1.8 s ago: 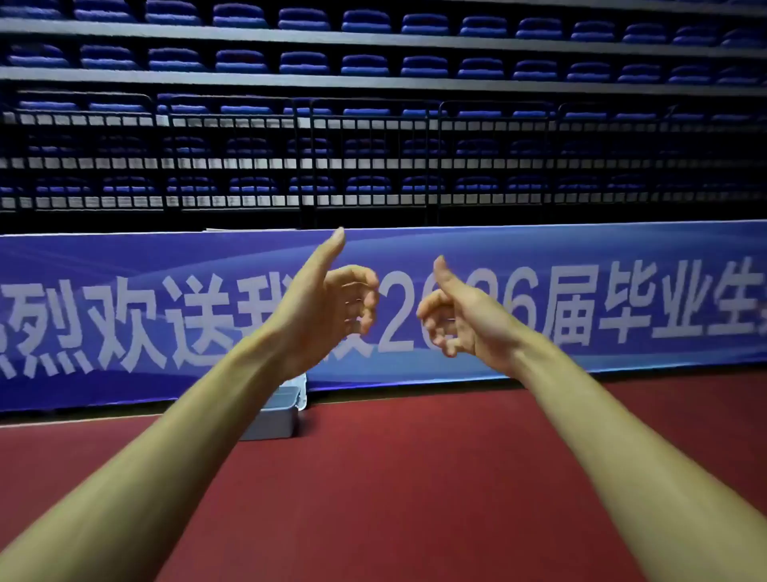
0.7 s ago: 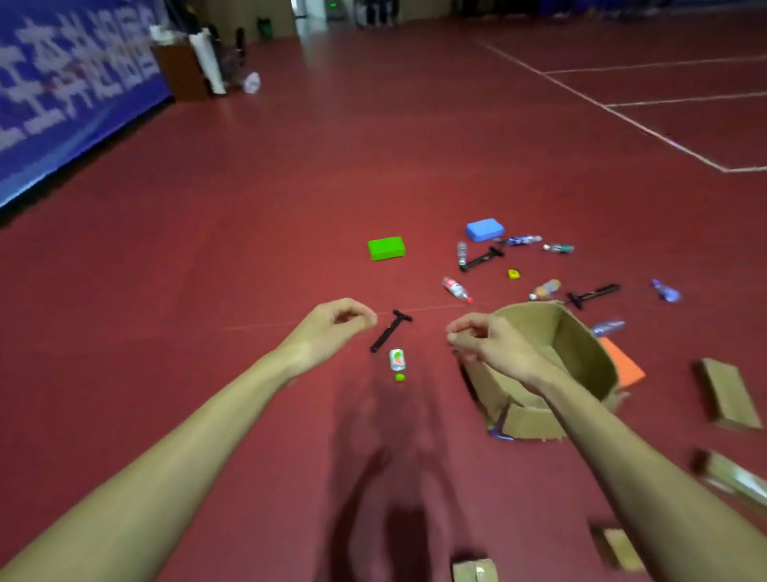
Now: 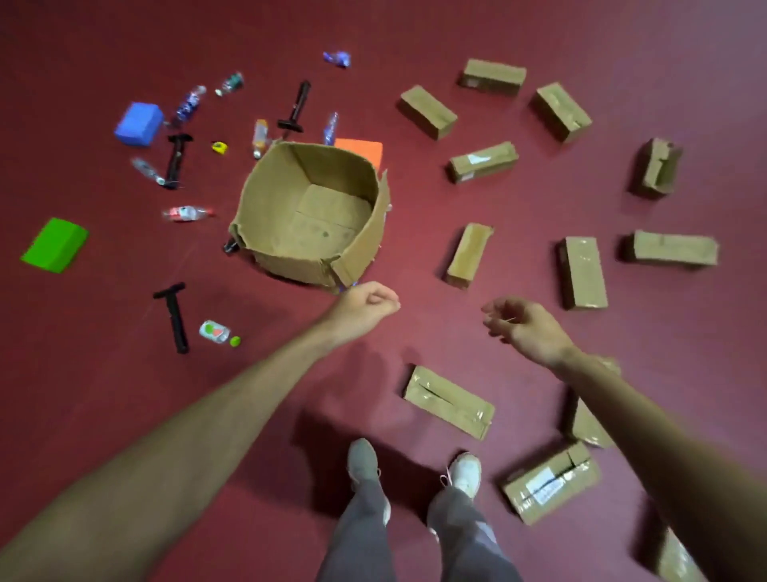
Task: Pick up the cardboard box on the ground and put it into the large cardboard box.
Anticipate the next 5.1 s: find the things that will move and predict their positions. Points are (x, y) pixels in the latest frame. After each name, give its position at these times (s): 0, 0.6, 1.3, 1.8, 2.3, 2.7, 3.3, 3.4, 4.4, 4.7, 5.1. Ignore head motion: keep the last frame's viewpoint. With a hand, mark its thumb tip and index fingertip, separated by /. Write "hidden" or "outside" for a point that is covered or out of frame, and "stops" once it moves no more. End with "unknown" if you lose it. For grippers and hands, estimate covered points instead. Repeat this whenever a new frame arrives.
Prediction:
long cardboard box with split seam: (449, 402) (449, 402) (483, 424) (512, 442) (513, 430) (518, 380) (285, 244) (250, 225) (307, 207) (320, 218) (320, 218)
cardboard box with large white shipping label: (551, 482) (551, 482) (551, 482) (545, 482) (543, 472) (563, 432) (389, 266) (354, 240) (356, 219) (344, 225) (344, 225)
left hand: (397, 306)/(400, 303) (484, 403)/(486, 395) (492, 410)/(490, 395) (517, 432)/(520, 412) (519, 415)/(514, 401) (526, 382)/(505, 361) (258, 216)/(247, 222) (213, 197)/(205, 203) (299, 155)/(284, 157) (296, 159)/(292, 163) (349, 136)/(350, 139)
right hand: (484, 323)/(482, 319) (527, 421)/(526, 416) (532, 440)/(534, 436) (548, 484)/(551, 502) (548, 470)/(550, 487) (571, 443)/(589, 451) (343, 262)/(392, 273) (294, 227)/(348, 241) (323, 166)/(352, 185) (333, 192)/(346, 195) (388, 166)/(390, 163)

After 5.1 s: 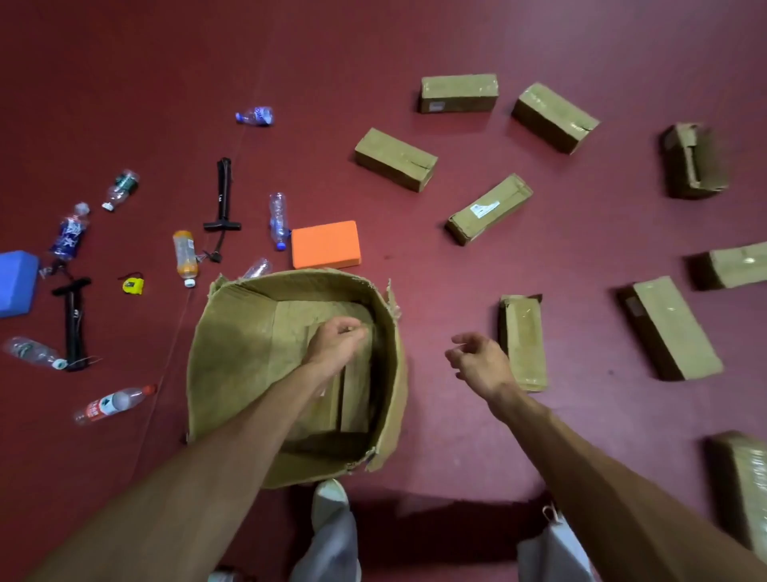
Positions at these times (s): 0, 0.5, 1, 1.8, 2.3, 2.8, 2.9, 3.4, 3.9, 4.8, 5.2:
cardboard box with brown tape and torn corner: (523, 342) (523, 342) (523, 342) (596, 340) (600, 332) (577, 329) (574, 328) (552, 326) (553, 322) (354, 384) (234, 377)
plain sealed cardboard box: (671, 328) (671, 328) (671, 328) (671, 328) (662, 331) (624, 340) (621, 340) (605, 339) (608, 339) (493, 349) (374, 365)
left hand: (366, 328)/(363, 323) (585, 318)/(573, 311) (522, 340)/(504, 327) (602, 333)/(580, 307) (620, 326)/(588, 309) (596, 325)/(567, 308) (592, 324)/(562, 307) (566, 321)/(539, 306) (567, 297)/(524, 296) (364, 360)/(292, 358) (220, 371)/(184, 359)
right hand: (447, 355)/(447, 345) (670, 344)/(663, 332) (563, 350)/(563, 344) (616, 333)/(611, 332) (664, 355)/(680, 357) (648, 360)/(668, 363) (637, 359)/(655, 364) (608, 367)/(613, 368) (665, 343)/(647, 360) (534, 433)/(552, 402) (339, 405)/(388, 377)

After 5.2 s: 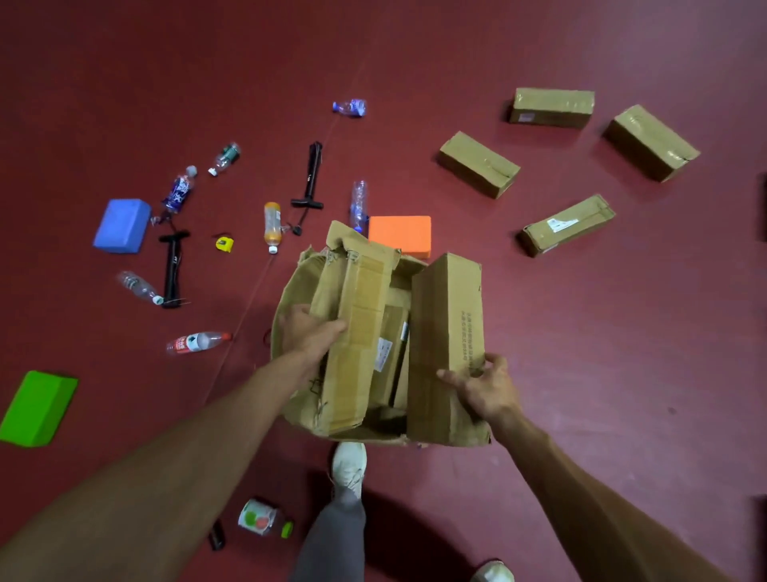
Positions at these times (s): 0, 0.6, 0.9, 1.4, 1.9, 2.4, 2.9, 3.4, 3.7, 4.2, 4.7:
cardboard box with brown tape and torn corner: (350, 330) (315, 307) (315, 307) hidden hidden hidden hidden hidden hidden hidden hidden
plain sealed cardboard box: (447, 350) (418, 349) (418, 349) (418, 349) hidden hidden hidden hidden hidden hidden hidden
left hand: (343, 322)/(311, 308) (304, 307)/(295, 301) (358, 323)/(356, 313) outside outside outside outside outside outside outside outside
right hand: (437, 371)/(478, 358) (367, 349)/(388, 341) (428, 380)/(436, 370) outside outside outside outside outside outside outside outside

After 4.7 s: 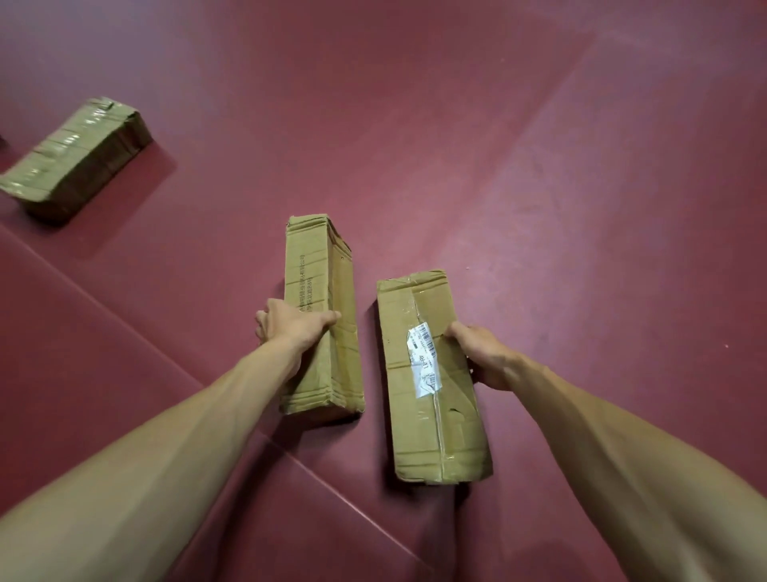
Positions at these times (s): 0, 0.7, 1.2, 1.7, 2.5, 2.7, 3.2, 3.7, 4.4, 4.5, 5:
cardboard box with glossy tape: (321, 319) (31, 324) hidden hidden hidden hidden hidden hidden hidden hidden hidden
taped cardboard box with worn label: (431, 378) (244, 348) hidden hidden hidden hidden hidden hidden hidden hidden hidden
left hand: (341, 310)/(291, 311) outside unknown
right hand: (442, 336)/(438, 350) outside/(77, 220) unknown

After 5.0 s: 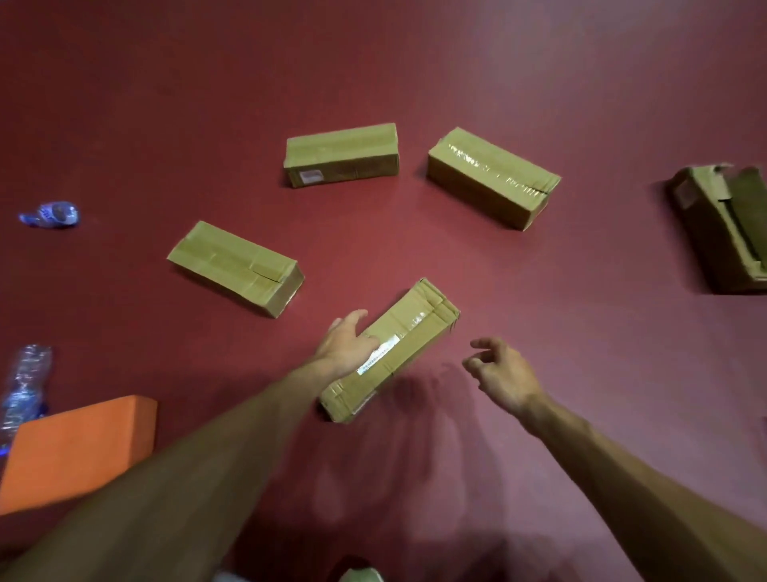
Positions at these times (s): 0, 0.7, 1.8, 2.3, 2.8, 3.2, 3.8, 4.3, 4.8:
cardboard box with torn white label: (389, 349) (512, 378) (645, 401) (572, 394) (576, 377) (614, 292) hidden hidden hidden
creased cardboard box with loose flaps: outside outside outside (712, 411) (698, 403) outside hidden hidden hidden
left hand: (377, 340)/(363, 306) (514, 377)/(497, 363) (659, 405)/(633, 398) (572, 387)/(569, 366) (587, 383)/(558, 372) (625, 319)/(511, 295) unknown
right hand: (466, 363)/(468, 347) (569, 373)/(566, 358) outside (712, 433)/(707, 443) (736, 388)/(710, 410) outside unknown

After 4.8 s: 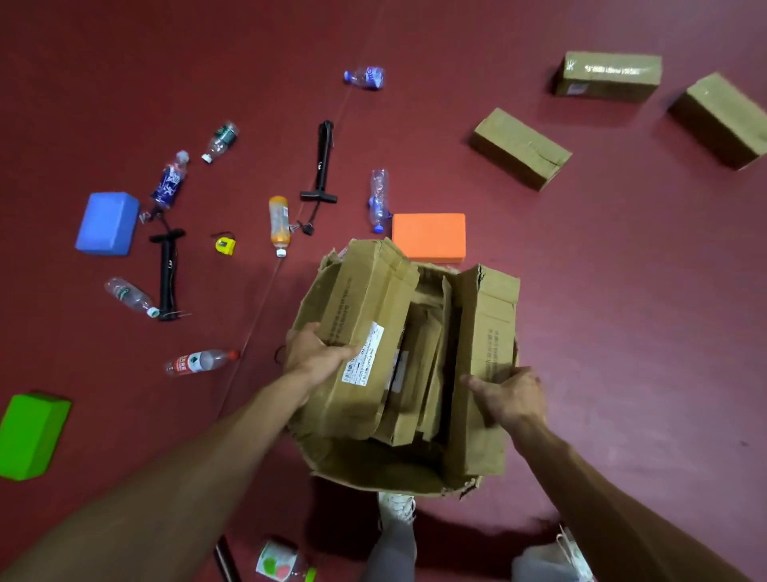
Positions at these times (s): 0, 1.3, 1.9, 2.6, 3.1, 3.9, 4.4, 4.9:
cardboard box with torn white label: (356, 340) outside hidden hidden hidden hidden hidden hidden
creased cardboard box with loose flaps: (483, 370) outside hidden hidden hidden hidden hidden hidden
neat cardboard box with tape strip: (721, 119) (721, 119) (721, 119) (721, 119) (723, 126) outside outside outside
left hand: (369, 350)/(326, 327) outside outside outside (747, 128)/(728, 136) outside outside outside
right hand: (457, 377)/(489, 378) outside outside outside outside outside outside outside

